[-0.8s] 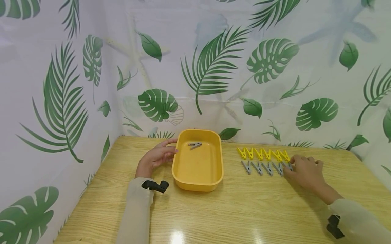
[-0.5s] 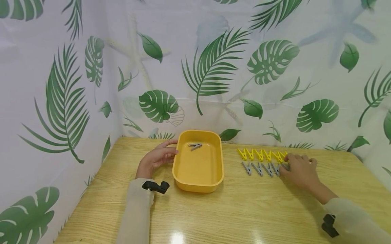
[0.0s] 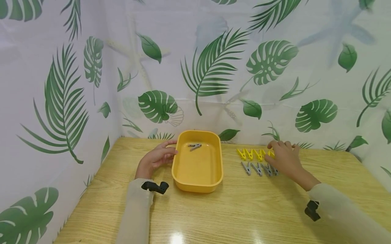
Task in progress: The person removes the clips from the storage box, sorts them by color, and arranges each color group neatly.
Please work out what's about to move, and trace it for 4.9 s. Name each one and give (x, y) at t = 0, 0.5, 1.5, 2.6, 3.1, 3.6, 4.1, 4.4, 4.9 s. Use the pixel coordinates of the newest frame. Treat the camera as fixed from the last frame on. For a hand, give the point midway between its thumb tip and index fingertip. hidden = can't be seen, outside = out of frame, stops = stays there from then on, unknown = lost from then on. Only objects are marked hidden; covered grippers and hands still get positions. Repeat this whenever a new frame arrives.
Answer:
right hand: (267, 150) (233, 141) (203, 142) (205, 147) (204, 149) (205, 149) (204, 149) stops

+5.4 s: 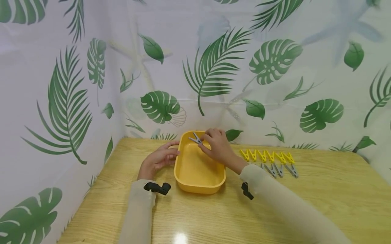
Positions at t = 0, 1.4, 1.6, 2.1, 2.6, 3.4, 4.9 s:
gray clothespin: (196, 140) (274, 146) (284, 147) (302, 158) (304, 169) (301, 170) hidden
right hand: (206, 142) (277, 150) (286, 151) (301, 162) (304, 170) (302, 172) unknown

